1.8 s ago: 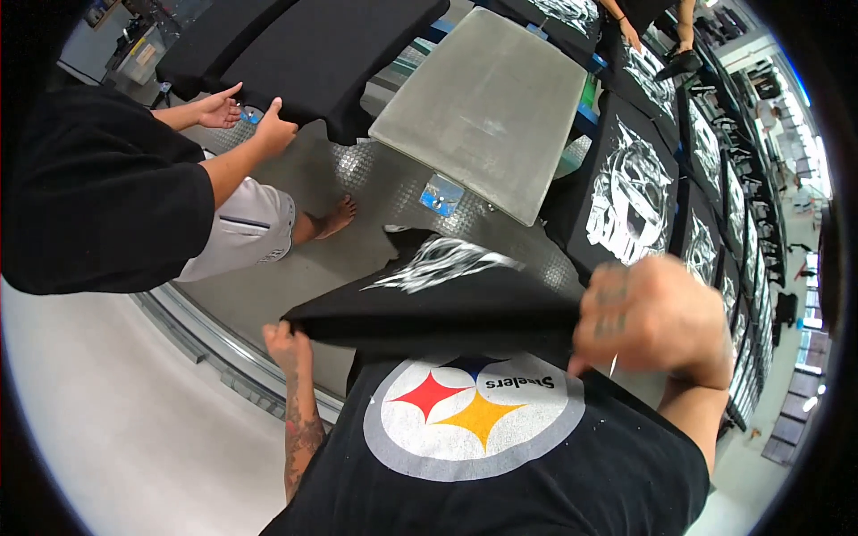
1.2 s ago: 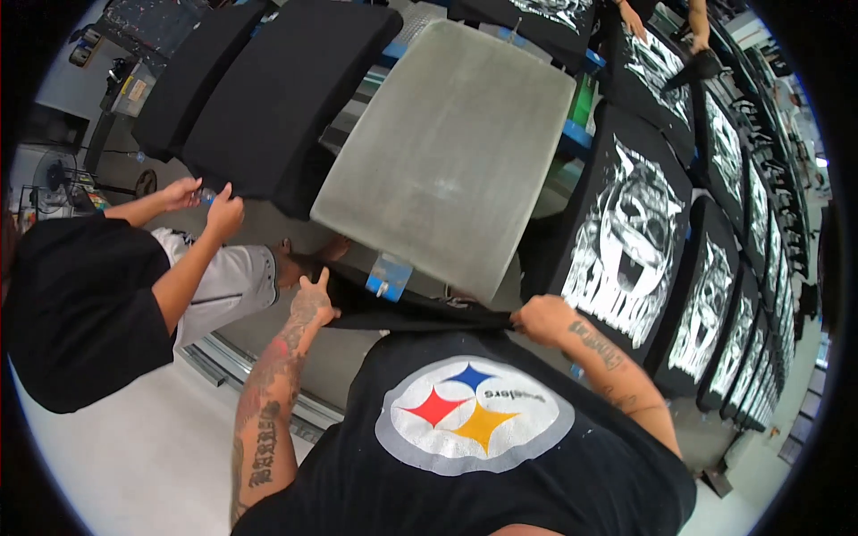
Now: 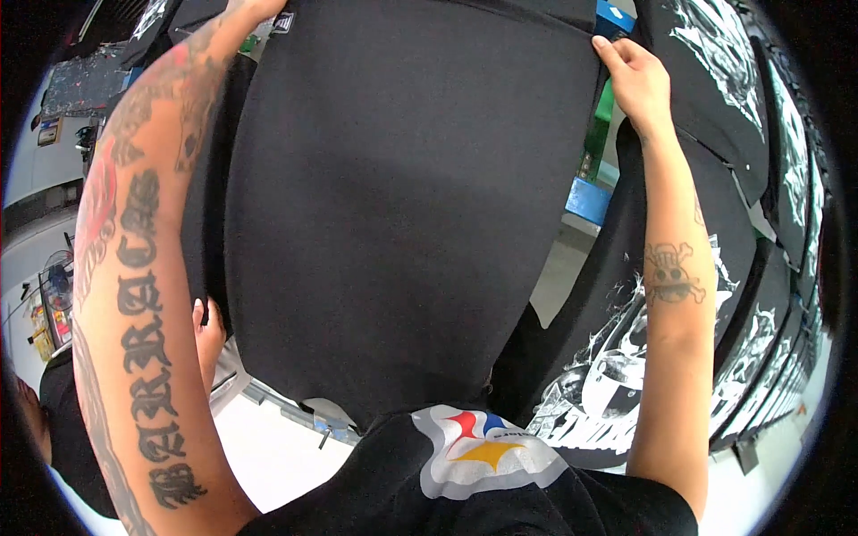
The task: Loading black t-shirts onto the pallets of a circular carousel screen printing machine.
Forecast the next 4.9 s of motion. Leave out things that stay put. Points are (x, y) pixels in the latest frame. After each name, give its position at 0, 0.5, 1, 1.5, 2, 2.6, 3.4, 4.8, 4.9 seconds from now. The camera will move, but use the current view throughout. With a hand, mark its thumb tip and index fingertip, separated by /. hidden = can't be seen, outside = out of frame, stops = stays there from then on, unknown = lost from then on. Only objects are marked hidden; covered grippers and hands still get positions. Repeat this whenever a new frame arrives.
black t-shirt with white print: (402, 201) (409, 219) (367, 255) (382, 295) stops
black t-shirt with white print: (610, 335) (610, 335) (610, 335) (610, 335) (610, 335) (624, 338) (640, 374) (568, 467) (560, 460)
left hand: outside/(275, 6) (299, 19)/(288, 3) (405, 445)/(406, 449) (474, 392)/(478, 382) (455, 426)/(458, 423) (473, 377)/(478, 367) (575, 483)/(550, 481) outside/(505, 523) outside/(494, 524)
right hand: (591, 42)/(602, 62) (576, 51)/(601, 70) (569, 54)/(575, 70) (634, 226)/(634, 232) (656, 405)/(662, 406) (635, 437)/(637, 436) (623, 416)/(618, 415) (580, 431)/(590, 415) (539, 394)/(553, 372)

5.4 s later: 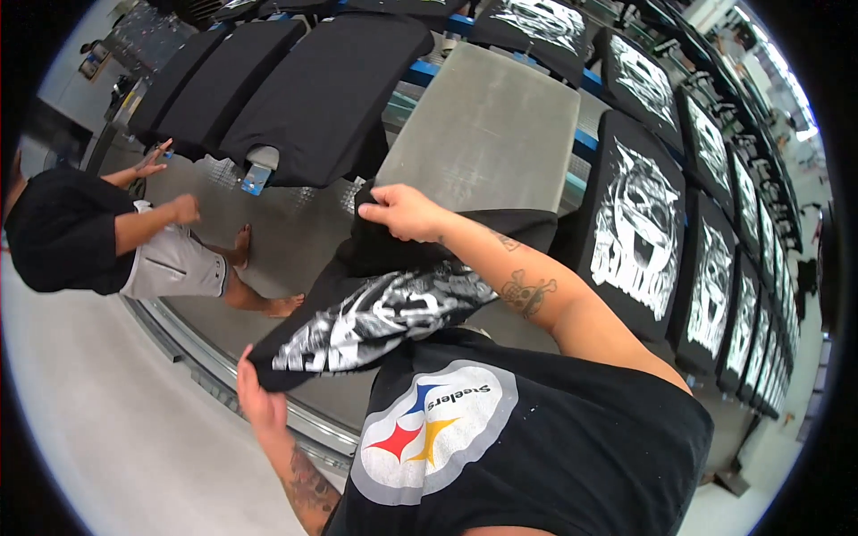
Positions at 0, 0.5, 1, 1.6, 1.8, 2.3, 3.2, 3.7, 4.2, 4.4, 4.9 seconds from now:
black t-shirt with white print: (382, 301) (325, 329) (321, 420) (361, 357) (352, 349) (408, 313) (486, 149) (478, 153) (490, 141) (491, 146) (481, 155)
left hand: (244, 363)/(257, 346) (187, 411)/(201, 401) (293, 391)/(314, 382) (268, 352)/(267, 343) (223, 339)/(225, 333) (303, 286)/(299, 271) (436, 19)/(436, 21) (441, 30)/(437, 28) (458, 54)/(455, 44) (459, 143)/(457, 155) (529, 293)/(524, 306)
right hand: (362, 212)/(378, 221) (338, 187)/(350, 201) (303, 442)/(303, 418) (471, 435)/(465, 409) (471, 434)/(466, 411) (516, 334)/(521, 325) (587, 93)/(585, 107) (576, 83)/(583, 90) (570, 96)/(578, 98) (581, 90)/(587, 99) (577, 84)/(576, 94)

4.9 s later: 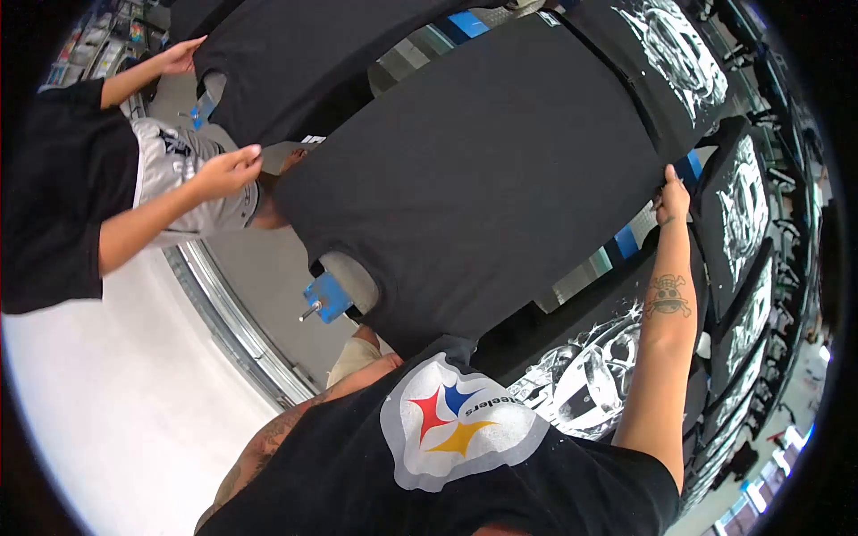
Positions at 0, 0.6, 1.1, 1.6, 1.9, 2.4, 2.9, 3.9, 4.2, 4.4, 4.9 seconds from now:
black t-shirt with white print: (590, 368) (590, 368) (590, 368) (587, 375) (591, 376) (589, 394) (550, 437) (434, 469) (407, 513) outside (463, 533)
left hand: (417, 374)/(413, 375) (376, 323)/(377, 323) (427, 365)/(427, 368) (491, 326)/(492, 331) (485, 323)/(481, 321) (516, 381)/(496, 370) (459, 495)/(440, 483) (337, 533)/(326, 527) (313, 532)/(305, 523) outside/(337, 529) outside
right hand: (669, 163)/(660, 171) (658, 319)/(655, 323) (563, 441)/(556, 440) (546, 463)/(544, 460) (541, 453)/(538, 450) (543, 449)/(542, 448) (539, 462)/(540, 464) (472, 334)/(493, 322) (400, 443)/(417, 426) outside/(430, 527) outside

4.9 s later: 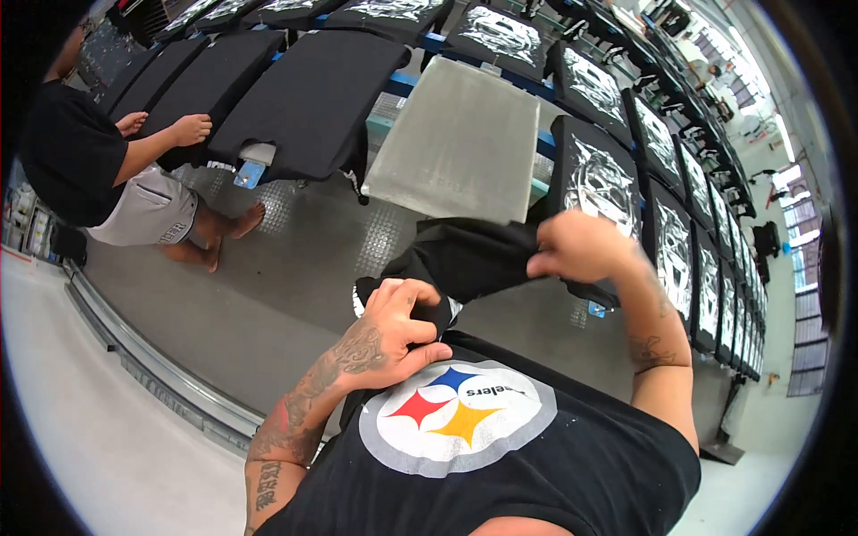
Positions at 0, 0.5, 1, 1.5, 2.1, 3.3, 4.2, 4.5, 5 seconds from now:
black t-shirt with white print: (463, 261) (522, 261) (543, 315) (485, 316) (285, 320) (276, 301) (242, 278) (244, 287) (262, 297)
left hand: (447, 357)/(421, 348) (528, 342)/(509, 339) (458, 296)/(454, 279) (362, 291)/(365, 283) (76, 320)/(85, 299) (40, 397)/(46, 383) (123, 286)/(100, 276) (140, 254)/(120, 241) (110, 333)/(91, 310)
right hand: (539, 272)/(552, 255) (633, 253)/(631, 236) (664, 364)/(655, 344) (612, 377)/(619, 334) (575, 261)/(560, 232) (493, 154)/(490, 150) (489, 159)/(483, 159) (396, 258)/(392, 251) (415, 305)/(403, 298)

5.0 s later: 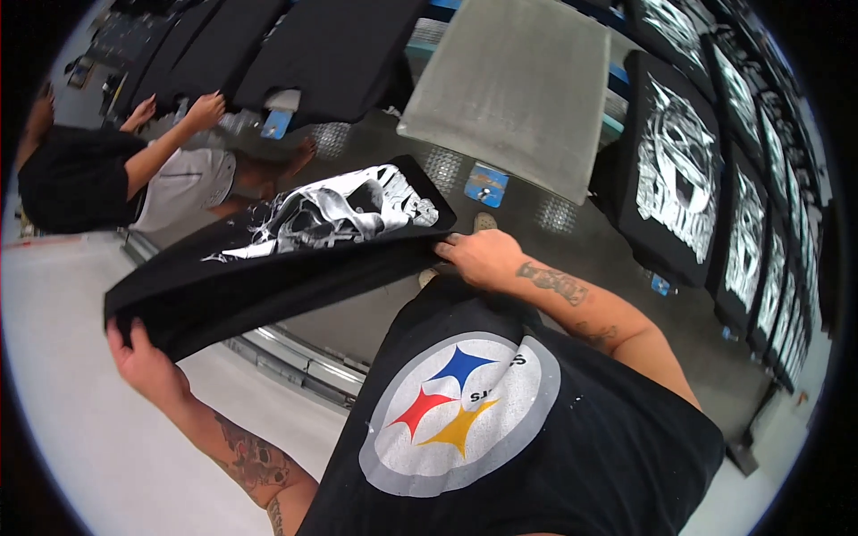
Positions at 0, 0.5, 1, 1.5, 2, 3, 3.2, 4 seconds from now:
black t-shirt with white print: (288, 255) (469, 241) (502, 151) (514, 89) (515, 91) (526, 73) (530, 81) (521, 94)
left hand: (137, 315)/(120, 297) (335, 266)/(356, 222) (366, 72)/(384, 62) outside outside (560, 235)/(555, 247) (562, 277)/(578, 261) (527, 257)/(528, 256)
right hand: (457, 259)/(446, 250) (555, 265)/(564, 263) (608, 154)/(613, 161) (609, 33)/(610, 43) (608, 27)/(608, 34) (590, 19)/(590, 26) (606, 5)/(602, 11) (621, 19)/(624, 28)

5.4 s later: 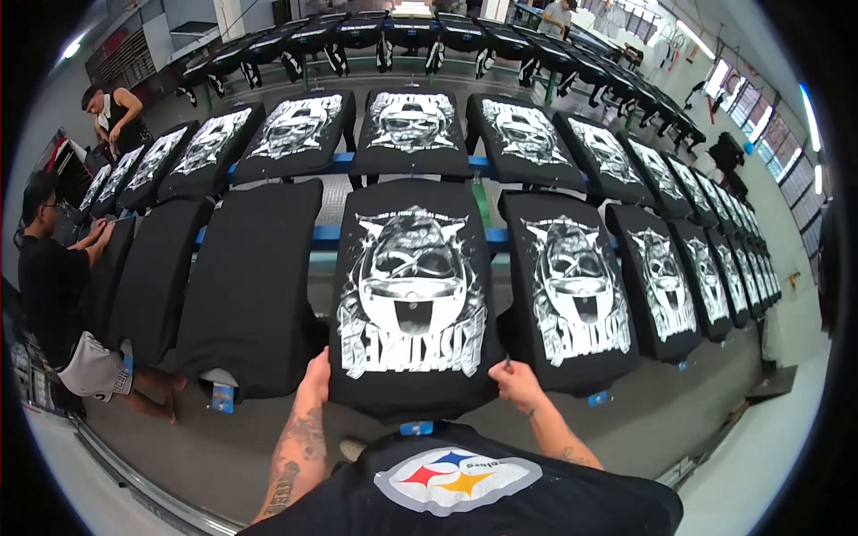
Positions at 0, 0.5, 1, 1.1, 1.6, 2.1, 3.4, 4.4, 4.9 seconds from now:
black t-shirt with white print: (413, 295) (415, 291) (416, 317) (414, 330) (406, 413) (392, 446) outside outside (352, 490)
left hand: (327, 348)/(339, 355) (337, 340)/(327, 354) (396, 413)/(386, 429) (397, 425)/(388, 443) (347, 515)/(366, 518) outside outside/(340, 529) (229, 529)/(227, 521) (228, 481)/(226, 468)
right hand: (488, 369)/(493, 375) (463, 367)/(472, 375) (478, 360)/(485, 368) (486, 364)/(496, 374) (480, 347)/(496, 346) (321, 329)/(326, 315) outside outside (494, 456)/(480, 456)

